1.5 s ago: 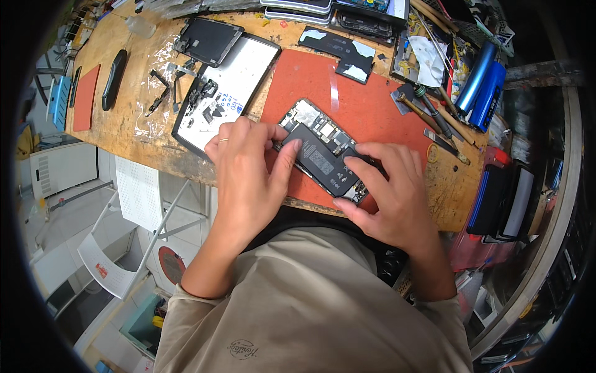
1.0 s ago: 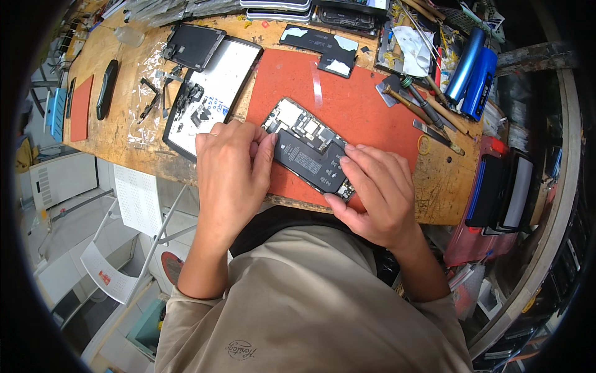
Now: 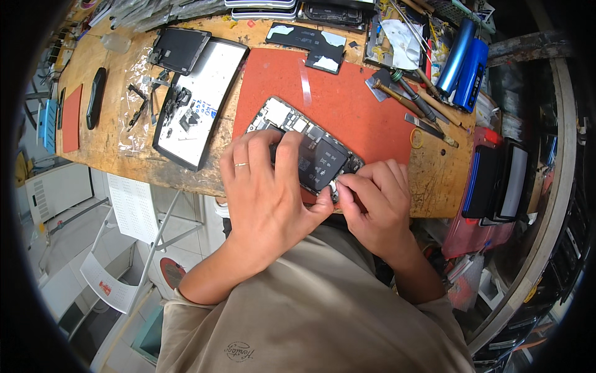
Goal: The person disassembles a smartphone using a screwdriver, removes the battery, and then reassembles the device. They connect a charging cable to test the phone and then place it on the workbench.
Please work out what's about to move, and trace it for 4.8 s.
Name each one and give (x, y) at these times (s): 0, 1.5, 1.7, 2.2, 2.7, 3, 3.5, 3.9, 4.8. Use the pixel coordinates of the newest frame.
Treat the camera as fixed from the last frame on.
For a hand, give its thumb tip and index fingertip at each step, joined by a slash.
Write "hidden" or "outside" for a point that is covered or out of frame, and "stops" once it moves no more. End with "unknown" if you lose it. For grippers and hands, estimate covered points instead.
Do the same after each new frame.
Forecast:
left hand: (315, 189)/(298, 133) (308, 193)/(296, 149) (308, 194)/(296, 149) (310, 193)/(297, 146) stops
right hand: (342, 190)/(345, 180) (343, 201)/(340, 183) (348, 202)/(340, 184) (343, 201)/(340, 182) (346, 203)/(341, 180) (346, 204)/(342, 181) (355, 202)/(348, 182) (356, 200)/(344, 182) (349, 199)/(345, 182)

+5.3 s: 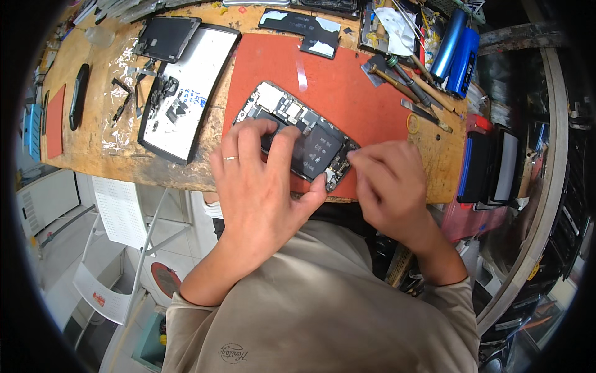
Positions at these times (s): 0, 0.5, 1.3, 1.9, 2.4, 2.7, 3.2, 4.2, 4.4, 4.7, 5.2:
left hand: (306, 179)/(293, 131) (310, 175)/(294, 133) (310, 174)/(296, 132) (315, 177)/(299, 134) (304, 187)/(297, 169) (287, 194)/(287, 189) (288, 187)/(288, 181) (317, 187)/(281, 129) (313, 187)/(282, 133) (311, 175)/(304, 146) (299, 163)/(297, 143)
right hand: (354, 175)/(355, 162) (343, 165)/(349, 161) (346, 162)/(354, 161) (345, 167)/(354, 164) (349, 172)/(359, 176) (352, 171)/(358, 175) (360, 164)/(363, 164) (333, 141)/(318, 130) (333, 141)/(320, 131) (333, 142)/(323, 132) (330, 145)/(323, 134)

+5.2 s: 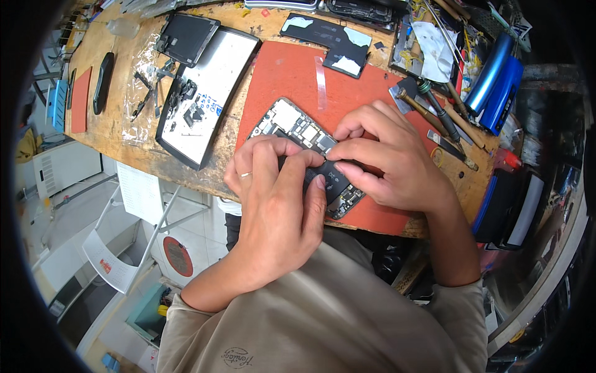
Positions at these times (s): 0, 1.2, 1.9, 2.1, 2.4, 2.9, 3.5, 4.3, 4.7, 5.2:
black smartphone screen assembly: (187, 38) (187, 38) (187, 38) (187, 38) (187, 38) (187, 38) (187, 38) (187, 38) (187, 38) (205, 34)
left hand: (310, 182)/(312, 162) (311, 193)/(316, 166) (303, 188)/(319, 162) (305, 192)/(317, 162) (319, 187)/(319, 170) (309, 172)/(318, 159) (298, 181)/(313, 160) (253, 187)/(268, 164) (181, 130)/(188, 102) (199, 61)/(233, 2)
right hand: (346, 168)/(339, 156) (351, 168)/(342, 155) (352, 164)/(341, 155) (350, 164)/(340, 155) (350, 163)/(341, 152) (377, 133)/(373, 124) (355, 218)/(355, 202) (346, 224)/(353, 198) (329, 222)/(346, 205) (344, 206)/(360, 155)

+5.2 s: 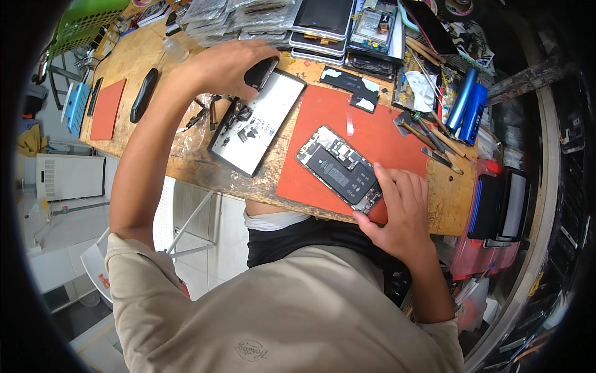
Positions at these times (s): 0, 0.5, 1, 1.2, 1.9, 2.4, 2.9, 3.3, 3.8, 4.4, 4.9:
opened smartphone body with battery: (340, 170) (355, 175) (355, 175) (355, 175) (355, 175) (344, 171) (345, 176) stops
black smartphone screen assembly: (255, 72) (343, 124) (382, 137) (365, 156) (382, 135) (378, 141) (350, 152) (347, 153) (347, 154) (347, 150) (351, 150)
left hand: (246, 93)/(276, 50) (373, 183)/(415, 141) (349, 150)/(326, 112) (348, 147)/(325, 108) (347, 156)/(334, 115) (328, 192)/(324, 147) (331, 188)/(336, 169) (329, 186)/(336, 164) (326, 191)/(334, 164) (330, 194)/(334, 166) (319, 184)/(321, 162)
right hand: (363, 214)/(376, 167) (397, 167)/(393, 151) (413, 175)/(422, 161) (405, 185)/(411, 175) (409, 170)/(412, 153) (409, 163)/(410, 150) (391, 159)/(386, 151) (388, 160)/(384, 151) (388, 162)/(384, 154) (389, 158)/(384, 150) (394, 153)/(389, 148)

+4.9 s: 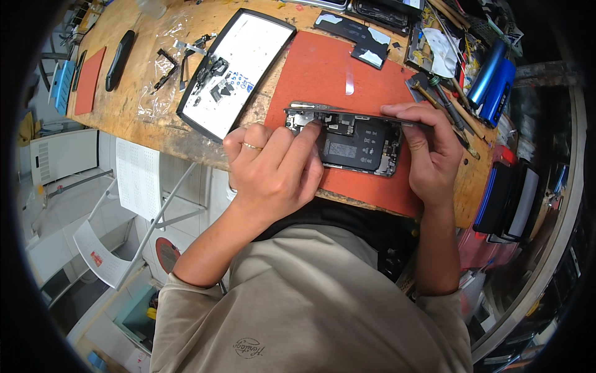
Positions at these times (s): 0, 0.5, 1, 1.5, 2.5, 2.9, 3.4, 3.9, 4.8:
black smartphone screen assembly: (350, 113) (349, 119) (348, 117) (345, 114) (342, 119) stops
left hand: (308, 153)/(312, 125) (311, 152)/(319, 128) (311, 150)/(319, 126) (319, 149)/(318, 123) (317, 164)/(323, 137) (310, 158)/(319, 134) (311, 157)/(316, 132) (313, 154)/(318, 129) (317, 154)/(329, 131)
right hand: (404, 123)/(398, 115) (402, 126)/(394, 118) (401, 123)/(394, 116) (399, 125)/(391, 114) (397, 130)/(391, 123) stops

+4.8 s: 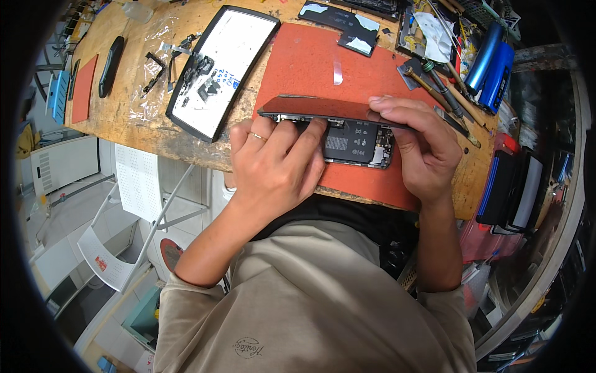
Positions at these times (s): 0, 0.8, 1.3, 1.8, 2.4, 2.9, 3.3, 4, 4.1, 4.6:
opened smartphone body with battery: (333, 140) (333, 140) (333, 140) (333, 140) (333, 140) (333, 140) (327, 133) (189, 186) (157, 177) (81, 276)
black smartphone screen assembly: (331, 110) (331, 108) (333, 108) (334, 104) (336, 108) (335, 107) (331, 113) (204, 180) (166, 174) (81, 275)
left hand: (309, 148)/(319, 123) (317, 149)/(321, 120) (318, 154)/(323, 120) (311, 157)/(320, 115) (311, 156)/(321, 113) (307, 179)/(311, 151) (224, 214)/(225, 208) (164, 169)/(193, 136) (131, 173)/(154, 135) (66, 274)/(70, 249)
right hand: (388, 121)/(381, 112) (389, 121)/(382, 112) (387, 124)/(382, 107) (400, 123)/(392, 99) (391, 129)/(388, 106) (389, 136)/(390, 105) (355, 146)/(347, 88) (228, 216)/(220, 177) (244, 136)/(255, 97) (373, 56)/(403, 46)

